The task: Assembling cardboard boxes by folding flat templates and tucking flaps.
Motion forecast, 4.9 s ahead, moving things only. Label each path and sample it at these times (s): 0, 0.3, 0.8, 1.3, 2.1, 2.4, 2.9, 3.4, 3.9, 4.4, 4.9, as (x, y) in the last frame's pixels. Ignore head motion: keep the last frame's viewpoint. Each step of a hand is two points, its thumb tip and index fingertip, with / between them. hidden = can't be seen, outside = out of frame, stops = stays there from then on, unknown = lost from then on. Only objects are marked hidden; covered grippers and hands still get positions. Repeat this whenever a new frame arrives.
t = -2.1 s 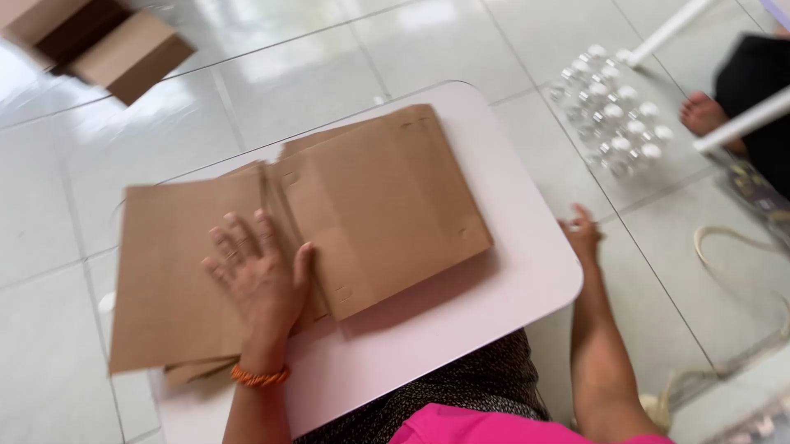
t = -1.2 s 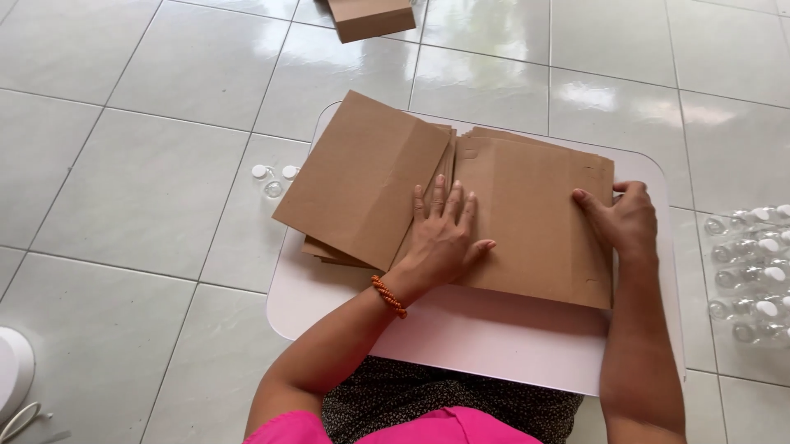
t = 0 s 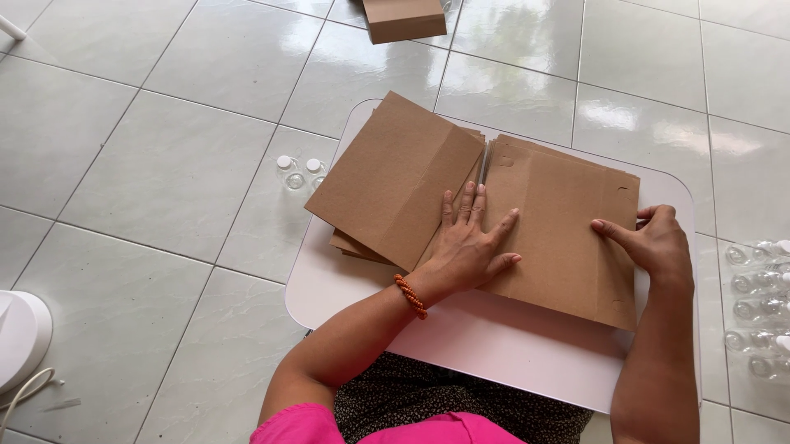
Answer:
brown cardboard box template with flaps: (558, 232) (564, 234) (587, 233) (598, 235) (617, 221) (626, 210) (581, 169) (590, 150) (581, 153) (543, 170) (518, 194)
left hand: (519, 257)/(516, 211) (518, 258)/(514, 212) (514, 236)/(504, 201) (515, 230)/(505, 201) (538, 319)/(561, 222) (521, 247)/(553, 226) (474, 194)/(492, 176) (478, 190)/(487, 166) (485, 198)/(491, 172) (453, 184)/(438, 134) (460, 212)/(433, 151)
right hand: (595, 223)/(643, 220) (601, 222)/(653, 214) (660, 205)/(662, 190) (681, 196)/(674, 187) (715, 195)/(703, 188) (707, 198)/(684, 181) (632, 199)/(690, 152) (628, 194)/(654, 170) (598, 202)/(683, 164) (633, 212)/(618, 191) (606, 215)/(598, 186)

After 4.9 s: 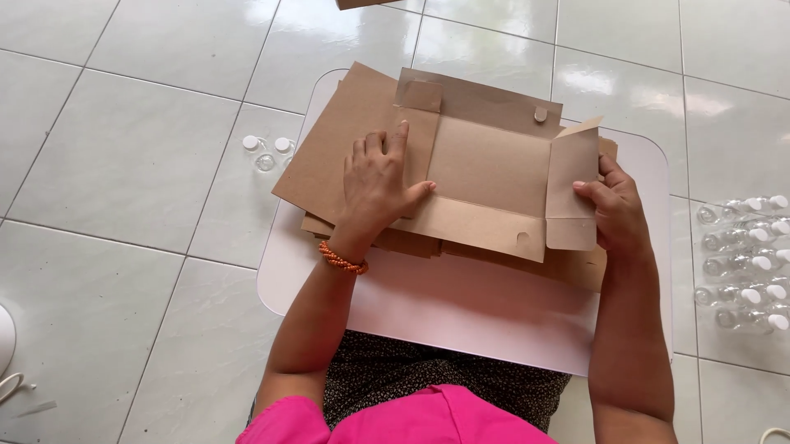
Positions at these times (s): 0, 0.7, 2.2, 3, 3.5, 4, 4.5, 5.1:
brown cardboard box template with flaps: (491, 166) (501, 129) (463, 184) (463, 190) (458, 190) (508, 182) (508, 182) (495, 178)
left hand: (433, 187)/(402, 124) (502, 199)/(471, 132) (487, 279)/(503, 269) (480, 287)/(501, 268) (486, 282)/(509, 276) (468, 249)/(477, 233) (455, 251)/(449, 240) (470, 247)/(478, 242)
right hand: (580, 185)/(573, 155) (586, 187)/(593, 147) (553, 220)/(572, 190) (555, 231)/(568, 190) (563, 214)/(569, 190) (556, 229)/(562, 195) (521, 260)/(531, 234) (519, 256)/(515, 245)

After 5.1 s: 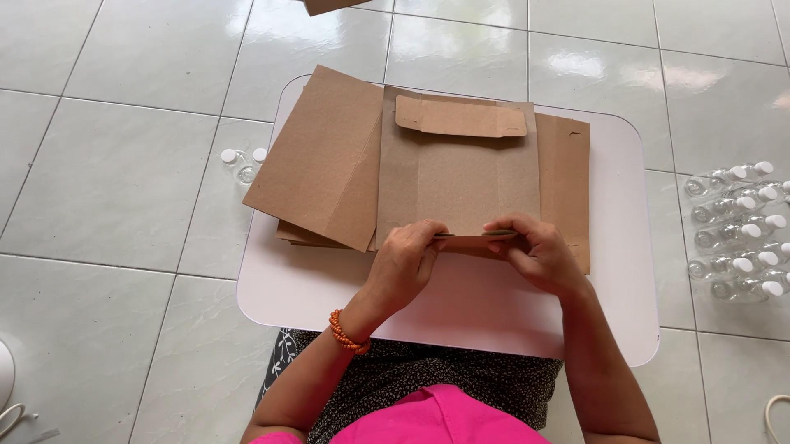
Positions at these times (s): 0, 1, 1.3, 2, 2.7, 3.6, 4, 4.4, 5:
brown cardboard box template with flaps: (459, 170) (463, 175) (465, 174) (470, 170) stops
left hand: (441, 242)/(448, 236) (424, 236)/(431, 232) (442, 284)/(433, 246) (490, 293)/(479, 242) (508, 298)/(493, 237) (474, 279)/(440, 214) (489, 263)/(449, 200) (486, 264)/(451, 205) (501, 269)/(500, 245)
right hand: (491, 247)/(486, 236) (496, 225)/(502, 210) (495, 225)/(500, 210) (507, 218)/(501, 217) (510, 213)/(503, 216) (500, 225)/(502, 218) stops

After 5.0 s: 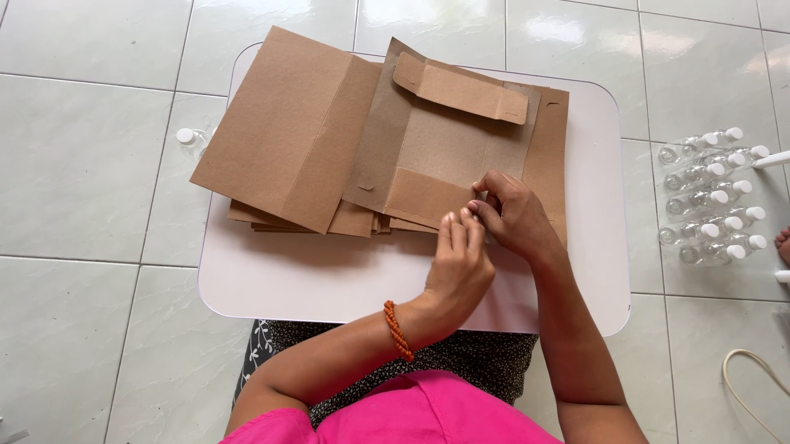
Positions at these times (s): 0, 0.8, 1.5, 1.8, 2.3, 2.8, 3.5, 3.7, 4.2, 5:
brown cardboard box template with flaps: (444, 141) (445, 142) (445, 144) (464, 151) stops
left hand: (475, 249)/(474, 224) (454, 258)/(464, 222) (434, 264)/(414, 215) (463, 281)/(453, 226) (460, 275)/(444, 216) (456, 269)/(437, 210) (453, 270)/(434, 227) (458, 254)/(439, 211) (463, 259)/(439, 210) (462, 229)/(438, 185)
right hand: (473, 205)/(477, 195) (483, 201)/(476, 194) (475, 198)/(480, 193) (499, 188)/(506, 188) (447, 176)/(459, 182) stops

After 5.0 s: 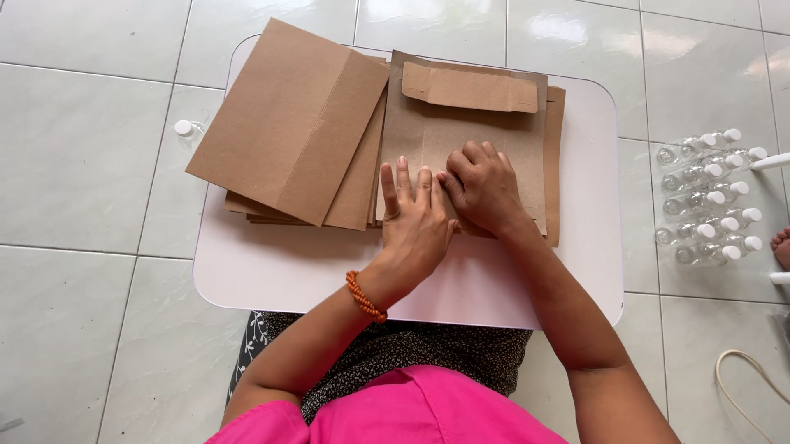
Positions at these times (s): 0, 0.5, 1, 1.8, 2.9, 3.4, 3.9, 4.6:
brown cardboard box template with flaps: (464, 141) (465, 144) (465, 146) (457, 160) (404, 166) (436, 136) (434, 125) (441, 119)
left hand: (457, 223)/(433, 178) (452, 262)/(428, 219) (457, 240)/(432, 195) (463, 323)/(460, 279) (380, 105)/(399, 88) (455, 189)/(460, 137) (446, 193)/(446, 177) (454, 191)/(457, 188)
right hand: (444, 171)/(455, 176) (441, 172)/(454, 177) (443, 172)/(455, 176) (482, 203)/(490, 202) (532, 171)/(516, 146) (520, 160)/(519, 149) (522, 150)/(531, 148) (504, 189)/(497, 178)

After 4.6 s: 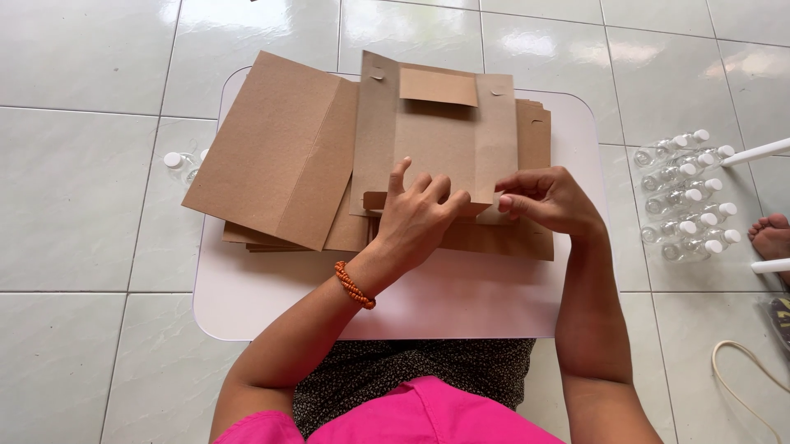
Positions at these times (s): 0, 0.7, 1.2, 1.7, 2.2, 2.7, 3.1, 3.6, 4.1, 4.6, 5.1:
brown cardboard box template with flaps: (436, 138) (435, 139) (435, 143) (433, 144) (436, 153) (435, 154) (434, 154) (435, 155) (435, 155) (449, 160) (450, 157)
left hand: (453, 206)/(456, 204) (448, 212)/(457, 183) (379, 190)/(382, 183) (402, 207)/(437, 191) (407, 194)/(420, 182) (409, 209)/(418, 170) (409, 194)/(413, 166) (408, 194)/(413, 166) (396, 181)/(411, 165) (398, 213)/(416, 164) (403, 226)/(416, 163)
right hand: (502, 202)/(494, 192) (473, 212)/(469, 213) (471, 214)/(466, 218) (465, 213)/(465, 212) (471, 203)/(471, 178) (471, 187)/(473, 169) (469, 215)/(470, 171) (466, 223)/(467, 170) (472, 185)/(471, 167) (416, 229)/(413, 159) (409, 235)/(408, 156)

